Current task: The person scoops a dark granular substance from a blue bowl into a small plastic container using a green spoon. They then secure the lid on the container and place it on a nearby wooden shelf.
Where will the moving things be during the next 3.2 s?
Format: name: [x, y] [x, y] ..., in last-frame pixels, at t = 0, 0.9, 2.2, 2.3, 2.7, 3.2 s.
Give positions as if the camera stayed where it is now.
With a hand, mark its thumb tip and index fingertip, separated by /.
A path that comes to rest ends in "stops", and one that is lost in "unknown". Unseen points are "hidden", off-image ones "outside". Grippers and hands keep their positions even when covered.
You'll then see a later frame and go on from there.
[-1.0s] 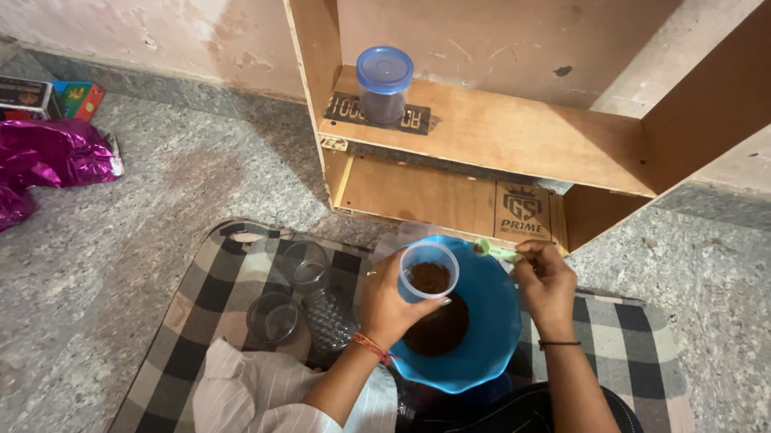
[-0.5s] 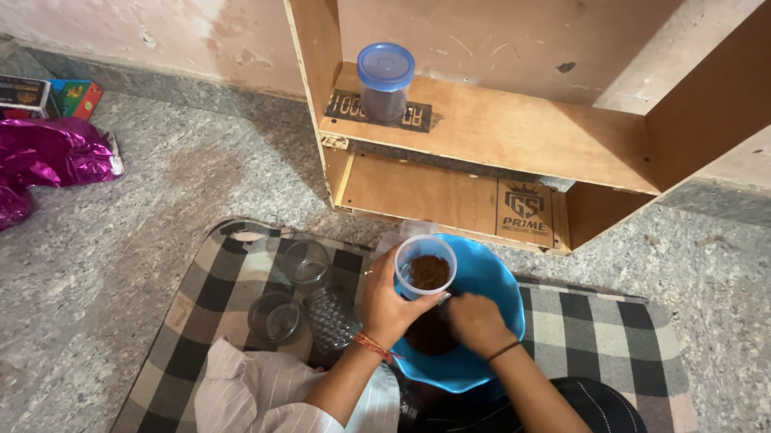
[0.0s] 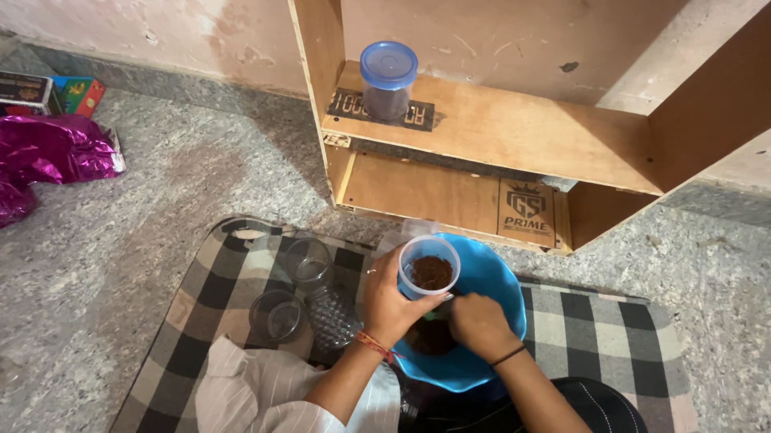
small clear plastic container: [428, 268] [429, 268] [433, 270] [436, 275] [442, 284] [441, 280]
green plastic spoon: [432, 315] [416, 331] [479, 313] [487, 309] [474, 287] [451, 272]
left hand: [447, 294]/[414, 244] [448, 294]/[416, 244] [448, 298]/[416, 242] [448, 307]/[422, 249] [447, 317]/[427, 257] [447, 314]/[425, 253]
right hand: [455, 319]/[454, 320] [435, 339]/[425, 336] [487, 301]/[472, 309] [498, 298]/[481, 305] [492, 281]/[479, 273] [477, 278]/[476, 273]

